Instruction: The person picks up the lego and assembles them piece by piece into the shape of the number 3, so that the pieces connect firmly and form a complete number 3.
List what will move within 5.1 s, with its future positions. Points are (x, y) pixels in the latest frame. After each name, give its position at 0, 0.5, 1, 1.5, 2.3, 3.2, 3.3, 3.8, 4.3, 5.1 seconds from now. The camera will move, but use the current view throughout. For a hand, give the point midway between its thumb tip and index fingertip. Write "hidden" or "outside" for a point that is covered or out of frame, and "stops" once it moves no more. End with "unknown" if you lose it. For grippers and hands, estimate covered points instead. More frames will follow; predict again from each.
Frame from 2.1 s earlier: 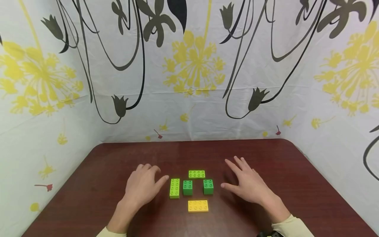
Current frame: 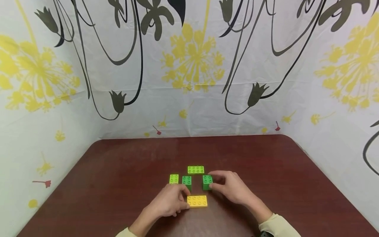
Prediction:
dark green square lego brick: (208, 182) (208, 182) (207, 183) (206, 187) (204, 190) (203, 191) stops
right hand: (211, 180) (214, 180) (214, 181) (213, 185) (210, 188) (207, 189) (207, 190) (206, 192) stops

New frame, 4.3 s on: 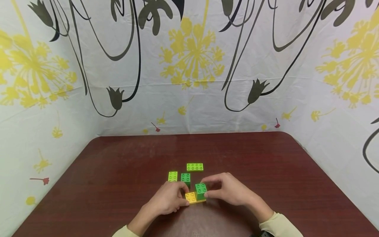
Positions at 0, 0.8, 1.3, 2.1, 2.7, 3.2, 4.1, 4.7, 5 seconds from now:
left hand: (193, 200) (193, 200) (193, 200) (193, 200) (193, 200) (193, 200) (193, 199) (184, 194) (179, 191)

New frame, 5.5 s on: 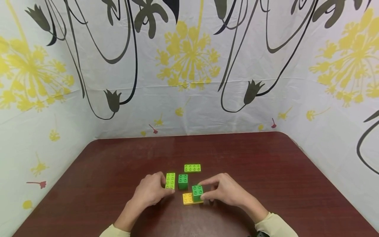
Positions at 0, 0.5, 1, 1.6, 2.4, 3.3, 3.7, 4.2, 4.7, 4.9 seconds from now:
lime green long lego brick: (171, 181) (171, 181) (170, 181) (170, 181) (169, 179) (169, 176) (170, 174) (172, 173) (176, 174) (177, 176)
left hand: (172, 190) (174, 190) (174, 194) (172, 190) (169, 186) (167, 183) (168, 180) (170, 179) (174, 181) (175, 182)

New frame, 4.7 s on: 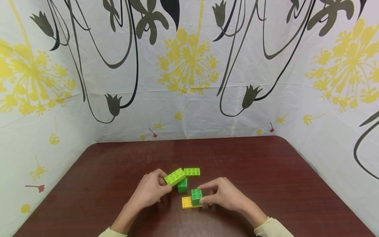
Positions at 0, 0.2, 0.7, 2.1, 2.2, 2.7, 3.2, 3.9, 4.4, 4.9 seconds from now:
lime green long lego brick: (175, 177) (177, 178) (181, 182) (189, 191) (189, 191) (191, 192) stops
left hand: (173, 184) (175, 185) (178, 187) (185, 194) (185, 194) (187, 196) stops

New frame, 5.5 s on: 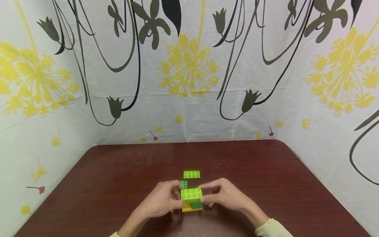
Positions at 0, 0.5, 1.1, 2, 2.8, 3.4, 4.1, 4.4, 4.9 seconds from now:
left hand: (189, 199) (188, 199) (188, 194) (184, 187) (185, 188) (184, 184) (185, 182) stops

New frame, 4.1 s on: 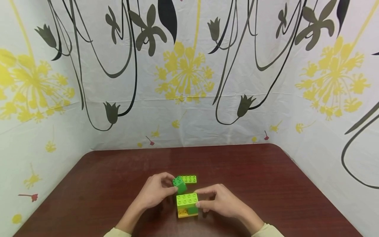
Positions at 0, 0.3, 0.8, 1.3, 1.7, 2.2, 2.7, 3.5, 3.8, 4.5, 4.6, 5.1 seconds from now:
dark green square lego brick: (180, 185) (181, 184) (182, 184) (183, 184) (184, 185) (185, 186) (186, 188) (187, 191) (187, 192) (188, 192) stops
left hand: (181, 186) (182, 185) (183, 185) (184, 186) (184, 186) (185, 187) (186, 189) (187, 192) (187, 192) (189, 193) stops

